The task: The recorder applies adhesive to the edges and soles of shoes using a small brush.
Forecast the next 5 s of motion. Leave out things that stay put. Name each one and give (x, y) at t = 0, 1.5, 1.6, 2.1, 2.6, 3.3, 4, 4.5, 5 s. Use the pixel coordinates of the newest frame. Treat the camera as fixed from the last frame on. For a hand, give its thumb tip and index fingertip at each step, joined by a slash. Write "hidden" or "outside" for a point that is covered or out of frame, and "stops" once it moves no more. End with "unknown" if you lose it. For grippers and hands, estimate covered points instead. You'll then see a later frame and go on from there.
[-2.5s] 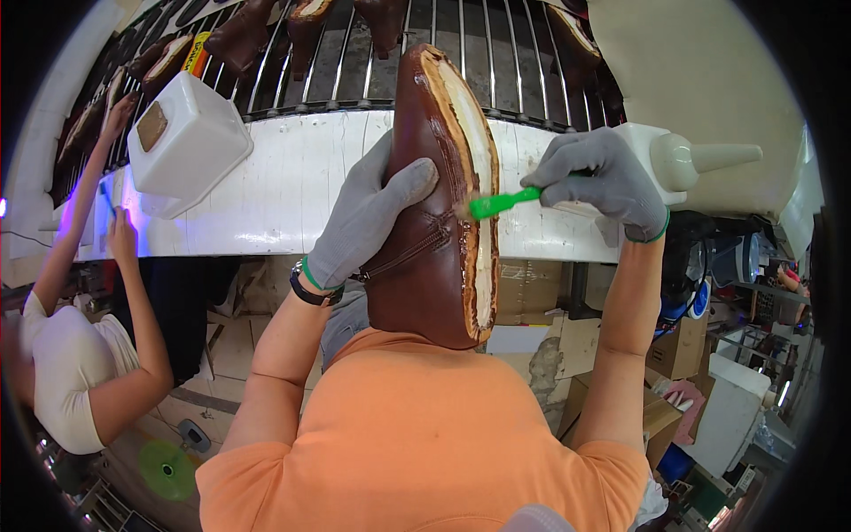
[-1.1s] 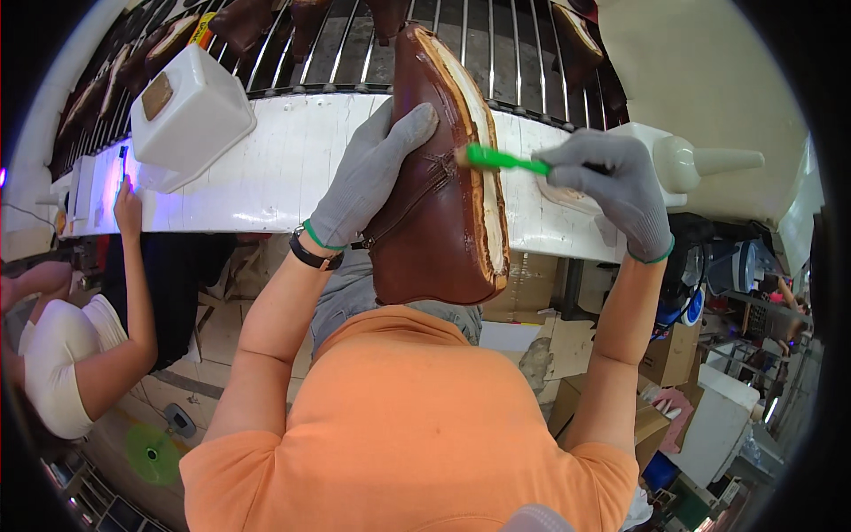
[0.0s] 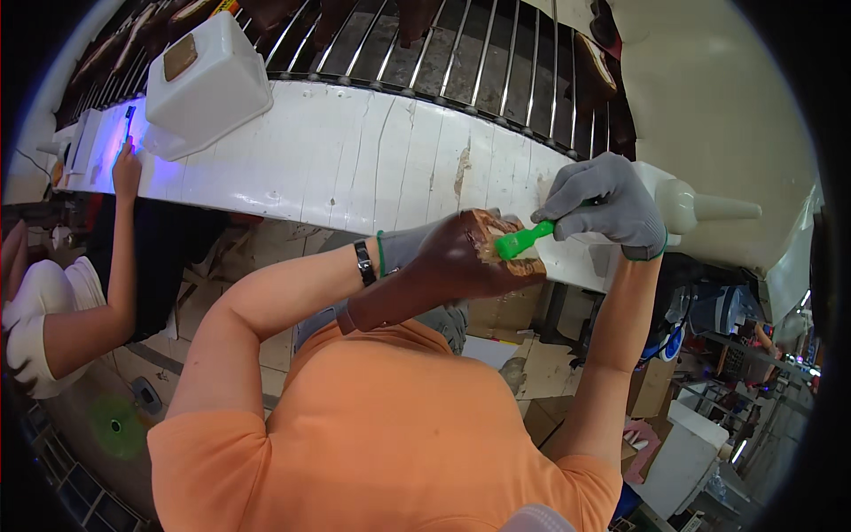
brown leather ankle boot: (449, 266) (407, 163) (398, 172) (403, 175) (397, 173) (409, 152) (464, 200) (464, 200) (472, 179)
green toothbrush: (535, 234) (565, 124) (513, 132) (467, 147) (410, 249) (585, 248) stops
left hand: (527, 270)/(520, 246) (413, 172)/(403, 136) (404, 180)/(392, 152) (409, 189)/(392, 160) (404, 191)/(394, 162) (455, 167)/(410, 104) unknown
right hand: (555, 242)/(545, 216) (565, 161)/(563, 148) (521, 164)/(519, 154) (482, 175)/(477, 176) (441, 268)/(438, 249) (539, 220)/(550, 216) (427, 239)/(426, 217) (431, 250)/(429, 217) (453, 230)/(447, 221)

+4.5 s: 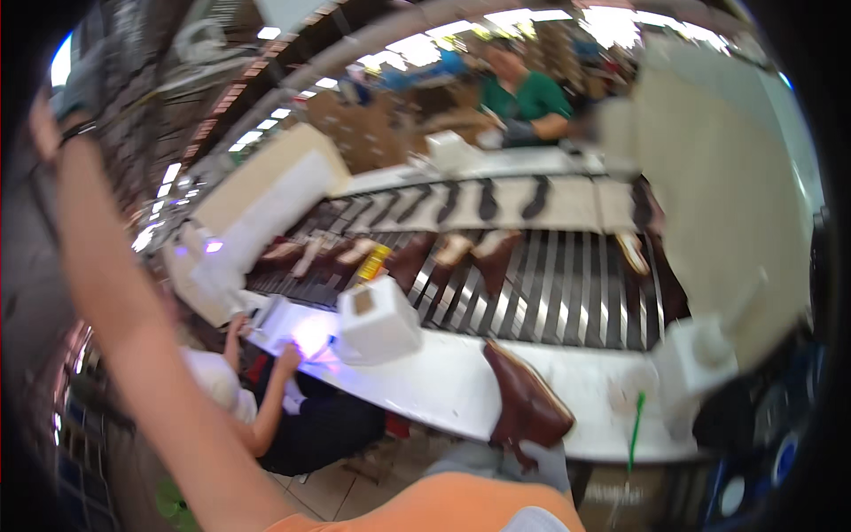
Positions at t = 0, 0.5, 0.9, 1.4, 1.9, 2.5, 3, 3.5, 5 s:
brown leather ankle boot: (527, 403) (539, 389) (564, 300) (544, 276) stops
brown leather ankle boot: (669, 286) (669, 286) (669, 286) (669, 286) (676, 286) (660, 254) (503, 347) (485, 413) (534, 433)
green toothbrush: (636, 428) (636, 428) (636, 428) (636, 428) (636, 428) (636, 428) (636, 428) (653, 408) (548, 429)
left hand: (122, 46)/(122, 53) (225, 170)/(214, 161) (509, 390)/(502, 362) (508, 391)/(505, 365) (511, 383)/(510, 362) (512, 376)/(512, 356) (513, 361)/(499, 341) (507, 429)/(502, 394) (524, 430)/(526, 415)
right hand: (525, 446)/(527, 425) (542, 431)/(541, 426) (561, 329)/(564, 329) (579, 287)/(581, 287) (680, 276)/(696, 271) (654, 228)/(664, 214) (683, 319)/(707, 300) (649, 433)/(657, 429) (556, 446)/(561, 430)

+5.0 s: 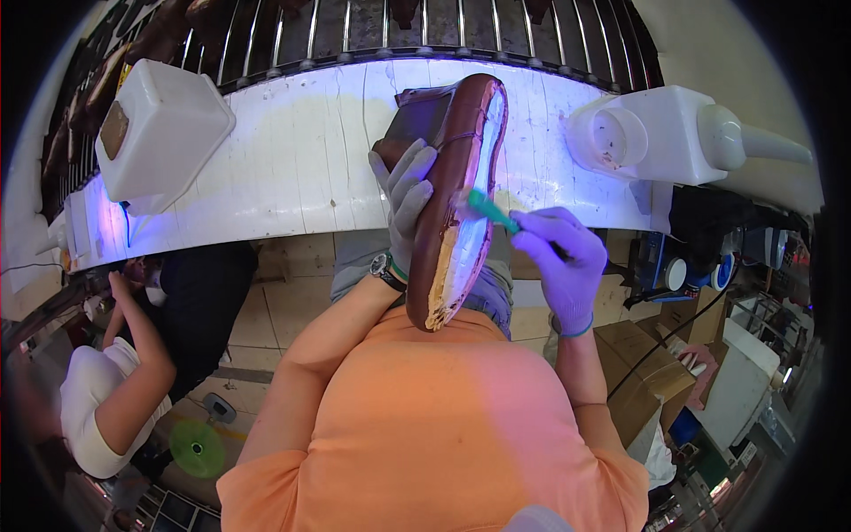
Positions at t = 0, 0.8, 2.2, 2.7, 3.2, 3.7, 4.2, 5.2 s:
brown leather ankle boot: (449, 193) (454, 195) (439, 193) (455, 191) (472, 146) (475, 89) (454, 62) (454, 221)
green toothbrush: (499, 217) (512, 182) (509, 190) (520, 210) (548, 169) (564, 11) (629, 80) (576, 156)
left hand: (436, 198)/(426, 165) (467, 195)/(418, 182) (440, 181)/(441, 121) (483, 210)/(468, 132) (480, 222)/(508, 124) (432, 133)/(491, 82) (419, 100)/(442, 64) (420, 158)/(445, 167)
right hand: (515, 240)/(517, 213) (537, 199)/(529, 190) (529, 213)/(522, 199) (545, 238)/(546, 207) (582, 194)/(593, 151) (613, 50)/(602, 21) (650, 128)/(645, 108) (591, 188)/(581, 176)

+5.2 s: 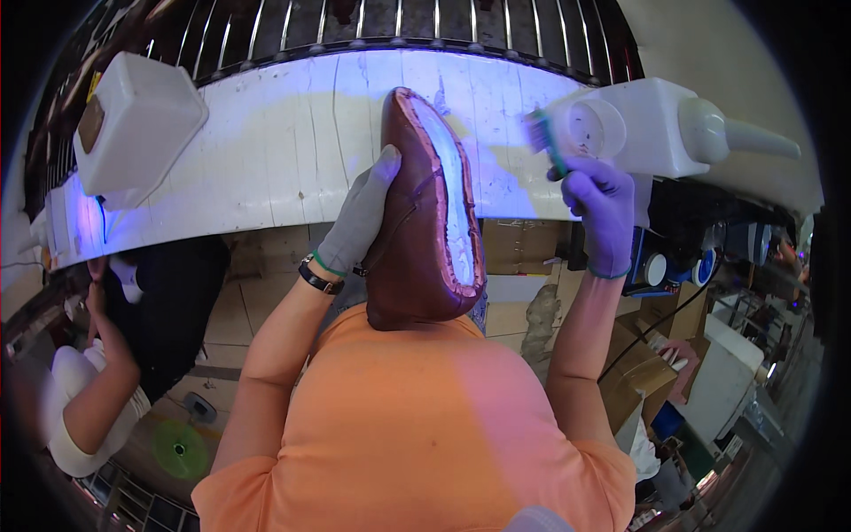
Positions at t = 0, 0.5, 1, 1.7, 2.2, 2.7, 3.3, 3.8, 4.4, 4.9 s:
brown leather ankle boot: (425, 213) (427, 217) (426, 218) (421, 217) (422, 221) (426, 222) (431, 248) (389, 315) (418, 238) (404, 195)
green toothbrush: (551, 146) (461, 135) (441, 94) (490, 243) (500, 280) (500, 253) (507, 259) (494, 238) (503, 237) (492, 238)
left hand: (391, 149)/(417, 159) (397, 151)/(428, 157) (398, 149)/(432, 161) (397, 145)/(437, 153) (399, 149)/(441, 157) (407, 149)/(442, 151) (450, 158)/(479, 157) (495, 368)/(497, 333) (446, 175)/(465, 144) (370, 101)/(407, 111)
right hand: (566, 179)/(556, 167) (490, 155)/(488, 142) (471, 108)/(473, 102) (520, 239)/(508, 221) (532, 270)/(522, 259) (533, 253)/(523, 238) (546, 250)/(525, 228) (528, 220)/(506, 200) (545, 249)/(528, 210) (530, 253)/(523, 223)

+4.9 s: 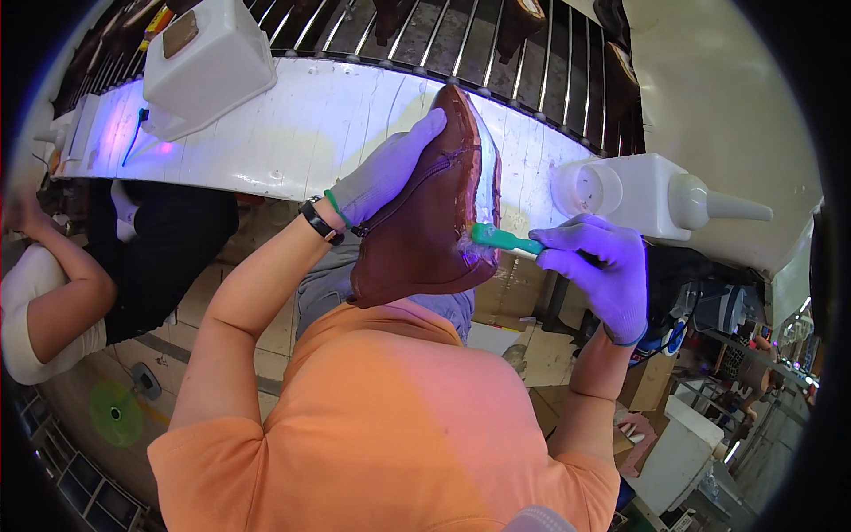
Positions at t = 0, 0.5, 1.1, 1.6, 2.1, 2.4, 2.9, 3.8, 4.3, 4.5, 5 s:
brown leather ankle boot: (432, 206) (440, 195) (376, 158) (465, 156) (574, 38) (559, 36) stops
green toothbrush: (513, 242) (506, 137) (588, 214) (582, 242) stops
left hand: (436, 116)/(456, 136) (420, 128)/(444, 140) (343, 113)/(396, 120) (408, 114)/(434, 107) (451, 171)/(460, 156) (449, 178)/(452, 152) (472, 141)/(476, 105) (478, 141)/(482, 106) (482, 126)/(488, 96) (474, 111)/(477, 94) (461, 82)/(459, 79)
right hand: (540, 259)/(538, 235) (523, 171)/(526, 158) (571, 234)/(578, 226) (436, 234)/(468, 203) (555, 66)/(574, 67) (503, 89)/(522, 82) (391, 140)/(391, 122) (406, 143)/(409, 143) (439, 166)/(457, 137) (458, 182)/(483, 155) (444, 173)/(460, 144)

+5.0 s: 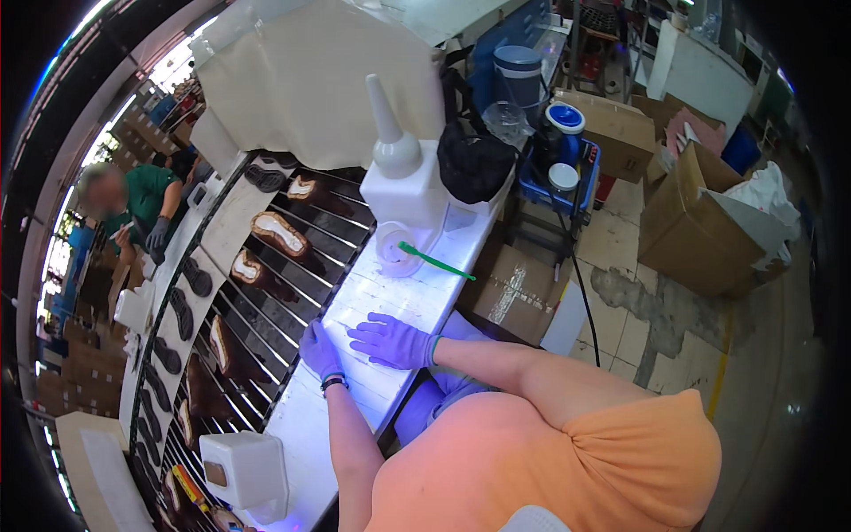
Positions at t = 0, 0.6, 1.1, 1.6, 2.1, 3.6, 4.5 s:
left hand: (315, 323)/(315, 321) (315, 321)/(315, 320) (311, 339)/(277, 344) (341, 381)/(303, 370) (291, 431)/(279, 424) (371, 469)/(335, 439) (380, 464)/(339, 437)
right hand: (372, 361)/(351, 345) (372, 358)/(354, 343) (365, 352)/(348, 343) (369, 356)/(350, 339) (374, 355)/(353, 338) (417, 385)/(375, 386) (420, 377)/(374, 380)

